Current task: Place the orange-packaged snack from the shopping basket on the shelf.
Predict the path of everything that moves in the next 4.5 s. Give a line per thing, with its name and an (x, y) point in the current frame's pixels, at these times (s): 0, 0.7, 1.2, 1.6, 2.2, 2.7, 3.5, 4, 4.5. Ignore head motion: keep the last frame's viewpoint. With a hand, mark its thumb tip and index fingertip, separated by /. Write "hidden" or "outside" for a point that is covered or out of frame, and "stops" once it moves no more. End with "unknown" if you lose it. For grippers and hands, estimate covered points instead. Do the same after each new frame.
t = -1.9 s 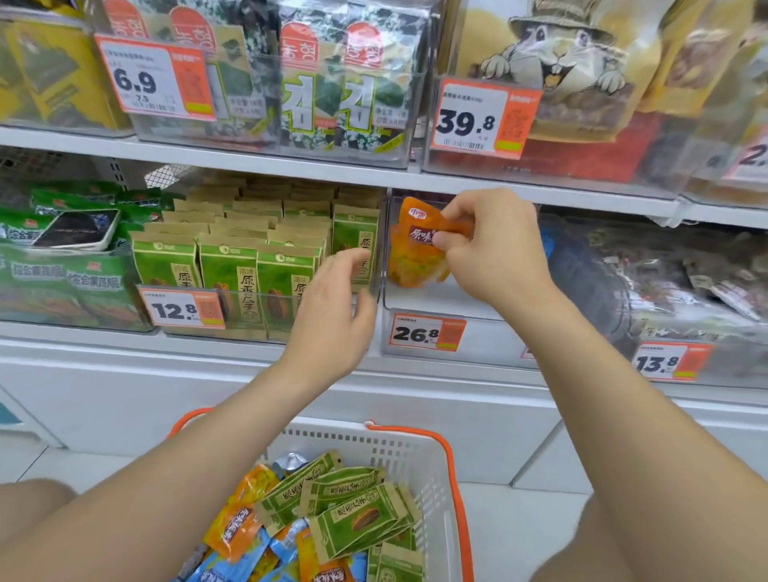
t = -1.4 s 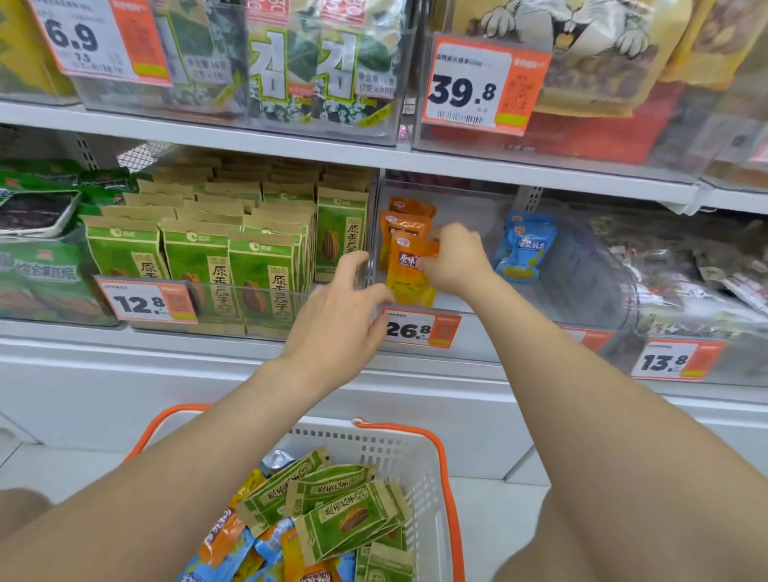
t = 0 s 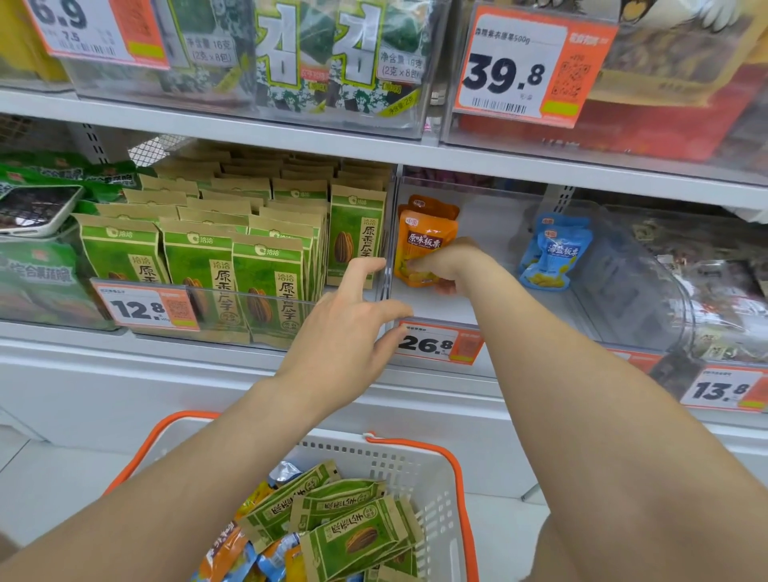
orange snack pouch: outside outside outside outside outside outside (406, 419) (462, 279) (421, 266)
left hand: (402, 327)/(407, 315) (343, 438)/(332, 428) unknown
right hand: (405, 267)/(422, 264) (379, 306)/(390, 316) unknown

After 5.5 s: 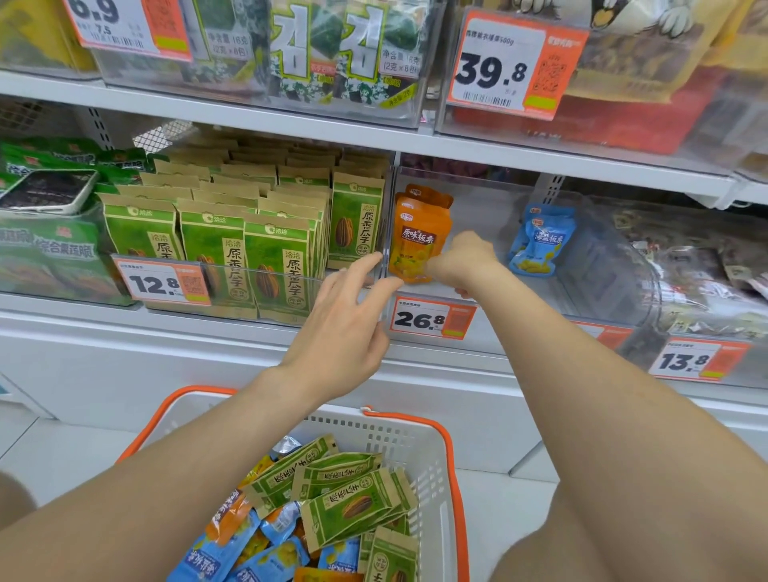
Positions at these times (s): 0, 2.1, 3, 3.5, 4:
orange snack pouch: (326, 576) (339, 563) (404, 332) (458, 240) (417, 248)
left hand: (374, 325)/(395, 283) (329, 558)/(336, 542) (379, 323)/(393, 317) (382, 312)/(395, 275) (393, 306)/(402, 286)
right hand: (427, 267)/(443, 266) (379, 461)/(389, 469) (408, 304)/(414, 295) (492, 221)/(491, 221) (429, 236)/(434, 225)

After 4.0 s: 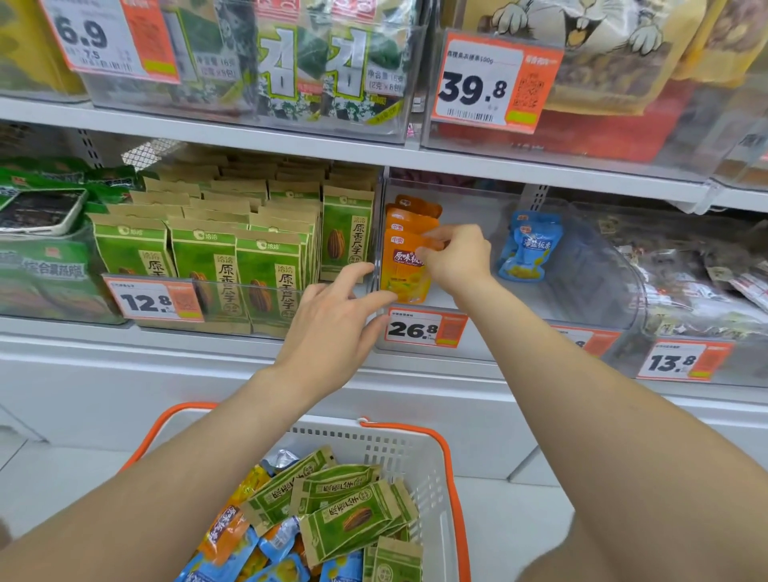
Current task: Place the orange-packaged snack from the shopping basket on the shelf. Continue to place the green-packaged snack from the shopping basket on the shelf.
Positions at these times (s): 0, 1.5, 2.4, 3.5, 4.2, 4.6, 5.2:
green sunflower seed packet: outside outside outside (348, 389) (340, 191) (326, 232) (328, 245)
left hand: (387, 317)/(395, 296) (356, 439)/(372, 422) outside (324, 299)/(330, 318) (287, 239)/(288, 217) (280, 282)/(272, 214) (259, 273)/(288, 227)
right hand: (419, 246)/(425, 235) (388, 359)/(405, 372) (366, 515)/(367, 525) (361, 371)/(369, 375) (388, 200)/(394, 197) (358, 229)/(360, 218) (350, 242)/(356, 223)

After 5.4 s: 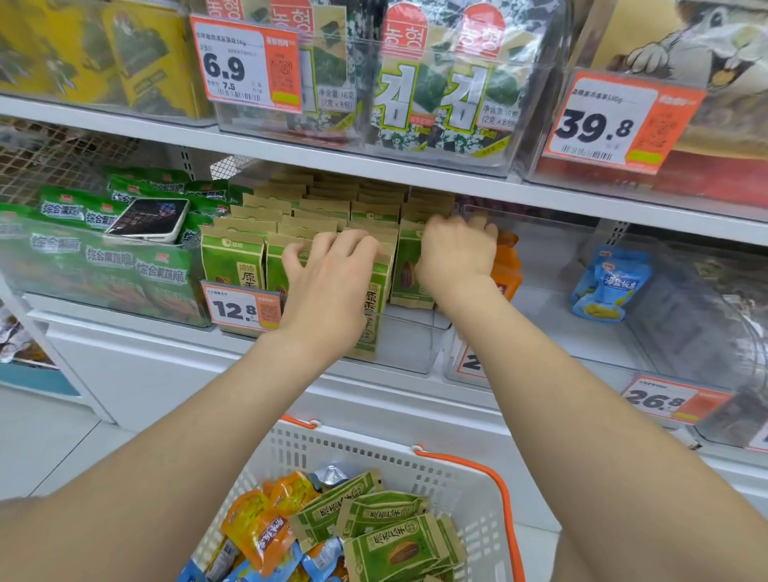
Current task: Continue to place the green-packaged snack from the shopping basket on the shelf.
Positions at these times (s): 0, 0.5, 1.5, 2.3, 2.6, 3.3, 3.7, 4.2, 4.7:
green sunflower seed packet: (329, 506) (329, 506) (329, 506) (364, 504) (369, 497) (403, 439) (401, 398) (426, 305) (428, 273)
left hand: (343, 296)/(378, 252) (342, 304)/(363, 241) (359, 474)/(357, 468) (328, 516)/(339, 489) (340, 497)/(356, 470) (376, 387)/(383, 432) (417, 422)/(412, 371) (402, 342)/(400, 331) (359, 336)/(380, 305)
right hand: (424, 267)/(440, 237) (424, 250)/(461, 232) (386, 409)/(391, 411) (383, 450)/(376, 443) (394, 444)/(386, 438) (398, 470)/(404, 427) (410, 369)/(392, 363) (447, 280)/(446, 281) (451, 249)/(437, 231)

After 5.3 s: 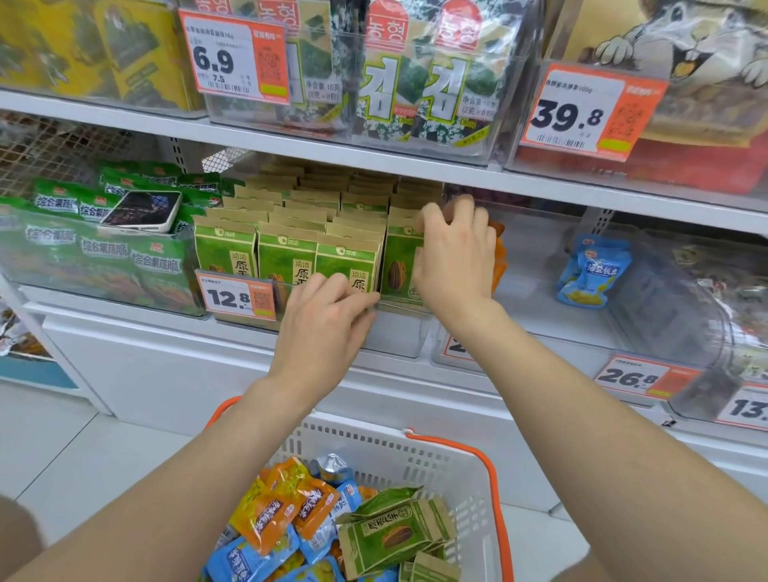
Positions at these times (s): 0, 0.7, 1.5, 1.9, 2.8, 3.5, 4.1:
green sunflower seed packet: (401, 260) (428, 269) stops
green sunflower seed packet: (383, 500) (383, 500) (391, 484) (414, 448) (399, 296) (430, 246) (432, 223)
left hand: (369, 312)/(374, 294) (374, 467)/(381, 463) (374, 481)/(368, 472) (398, 423)/(392, 391) (411, 269)/(411, 267) (397, 222)/(421, 239) (347, 238)/(362, 214)
right hand: (432, 258)/(430, 226) (423, 437)/(413, 440) (433, 442)/(419, 438) (420, 437)/(429, 419) (437, 271)/(434, 259) (421, 221)/(421, 244) (452, 223)/(463, 188)

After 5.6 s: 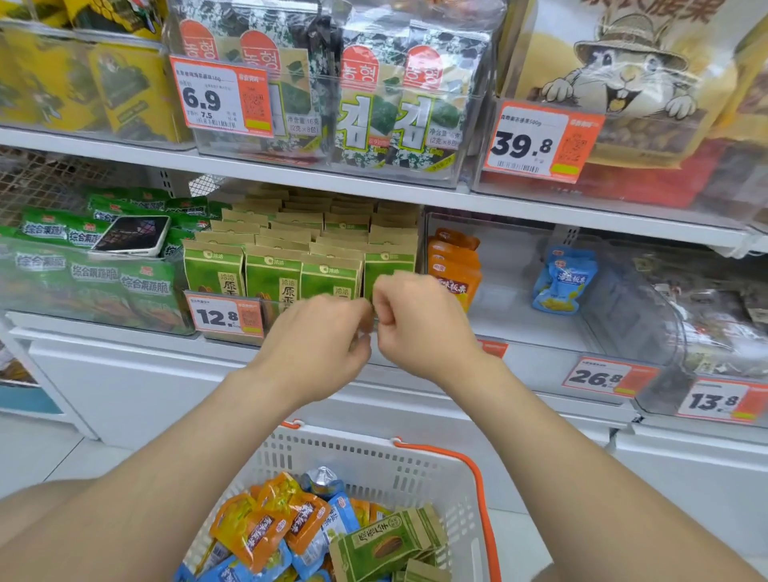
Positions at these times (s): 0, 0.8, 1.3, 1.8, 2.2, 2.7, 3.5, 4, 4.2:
green sunflower seed packet: (426, 572) (426, 572) outside outside (378, 467) (366, 481) (387, 366) (417, 251) (390, 279)
left hand: (362, 333)/(367, 330) (354, 529)/(355, 519) (354, 523)/(356, 516) (349, 498)/(351, 472) (343, 399)/(350, 413) (365, 367)/(370, 392) (363, 329)/(379, 343) (332, 329)/(343, 294) (342, 346)/(345, 301)
right hand: (393, 319)/(390, 319) (442, 572)/(431, 568) outside (396, 502)/(378, 480) (420, 452)/(411, 427) (386, 400)/(382, 424) (411, 322)/(408, 315) (452, 244)/(444, 231) (413, 261)/(404, 251)

